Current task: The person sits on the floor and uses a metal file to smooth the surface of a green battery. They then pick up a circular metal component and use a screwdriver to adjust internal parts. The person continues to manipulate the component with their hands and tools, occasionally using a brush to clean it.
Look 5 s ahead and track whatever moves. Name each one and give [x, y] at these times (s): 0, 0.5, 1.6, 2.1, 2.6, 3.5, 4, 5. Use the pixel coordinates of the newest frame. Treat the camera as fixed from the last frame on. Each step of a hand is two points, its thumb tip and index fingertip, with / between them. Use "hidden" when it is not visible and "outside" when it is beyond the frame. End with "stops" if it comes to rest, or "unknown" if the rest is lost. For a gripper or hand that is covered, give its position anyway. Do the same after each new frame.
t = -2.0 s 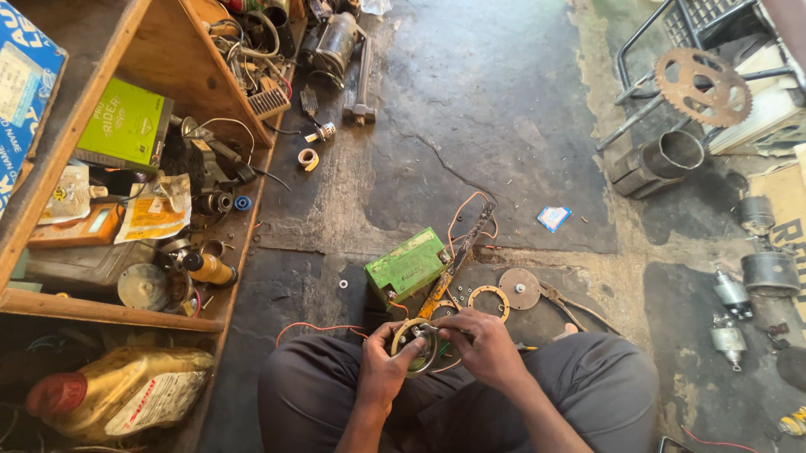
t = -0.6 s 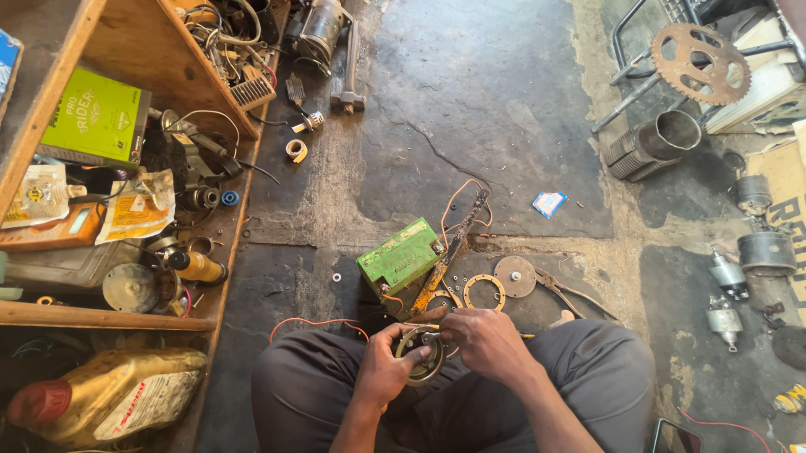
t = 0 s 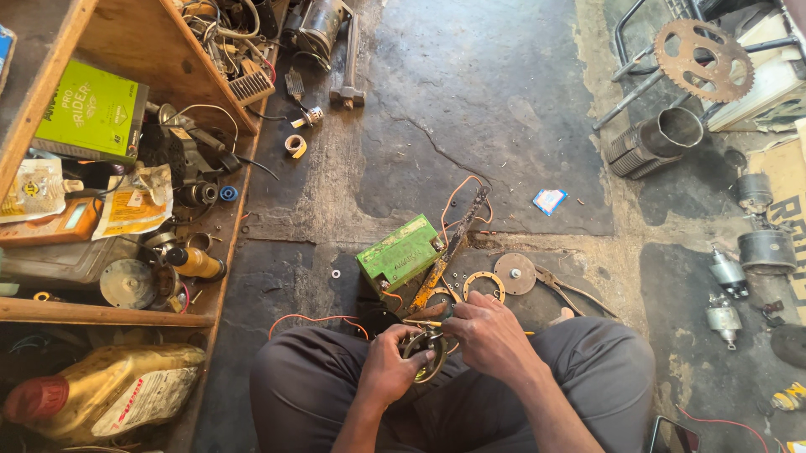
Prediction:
circular metal housing with brass rim: [422, 355] [416, 344] [420, 337] [425, 352] [429, 360] [421, 347] [413, 337] [409, 333]
small steel wrench: [440, 335] [436, 328] [444, 321] [443, 330] [445, 339] [440, 327] [428, 323] [423, 334]
left hand: [433, 355]/[421, 337] [426, 341]/[417, 321] [423, 330]/[410, 317] [436, 351]/[427, 334] [438, 360]/[430, 341] [428, 344]/[418, 326] [418, 334]/[405, 319] [412, 329]/[399, 316]
right hand: [462, 338]/[445, 331] [448, 327]/[443, 323] [451, 322]/[449, 316] [466, 329]/[455, 326] [466, 336]/[451, 336] [452, 324]/[456, 326] [442, 328]/[447, 329] [428, 337]/[429, 347]

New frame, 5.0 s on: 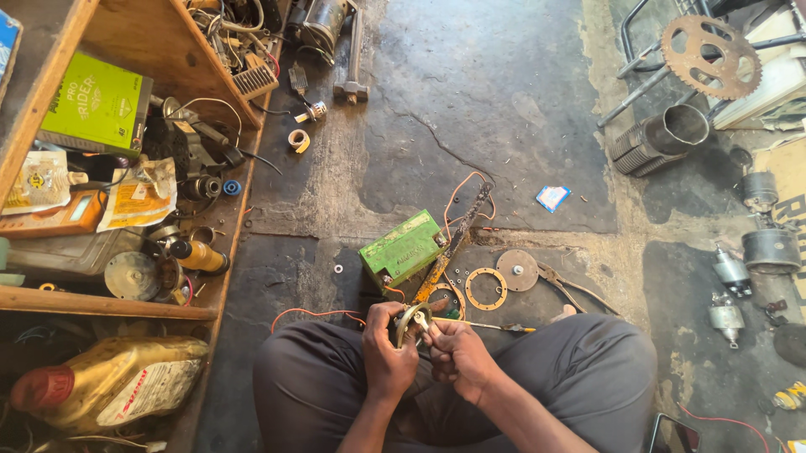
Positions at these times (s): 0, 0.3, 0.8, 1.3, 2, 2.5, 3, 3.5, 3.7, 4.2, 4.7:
circular metal housing with brass rim: [412, 327] [411, 324] [415, 320] [415, 317] [415, 312] [419, 310] [418, 314] [407, 325] [403, 331] [417, 333] [417, 316]
small steel wrench: [426, 328] [423, 331] [426, 331] [426, 332] [433, 317] [434, 315] [423, 333] [411, 351] [402, 355] hidden hidden
left hand: [415, 323]/[401, 310] [411, 323]/[399, 309] [413, 319]/[400, 303] [411, 321]/[406, 294] [405, 328]/[405, 290] [412, 327]/[406, 289] [406, 339]/[409, 289] [407, 314]/[402, 297] [404, 316]/[401, 299] [423, 318]/[406, 300] [426, 316]/[417, 307]
right hand: [431, 332]/[431, 341] [429, 332]/[428, 340] [430, 331]/[421, 336] [427, 330]/[422, 332] [437, 318]/[431, 319] [440, 314]/[431, 317] [425, 331]/[423, 337] [409, 345]/[427, 353] [424, 333]/[444, 331] [433, 334]/[437, 328] [431, 328]/[438, 320]

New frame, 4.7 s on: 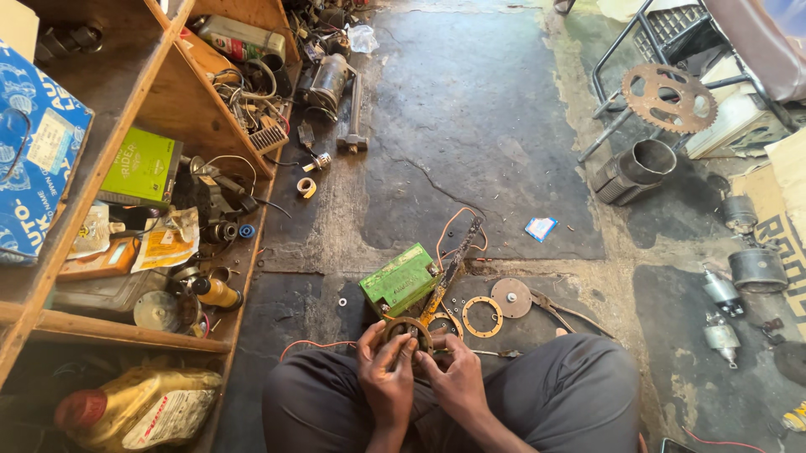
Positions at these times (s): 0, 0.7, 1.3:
left hand: [413, 342]/[405, 334] [423, 347]/[415, 330] [379, 331]/[387, 328]
right hand: [420, 355]/[426, 347] [422, 358]/[429, 336] [414, 365]/[401, 335]

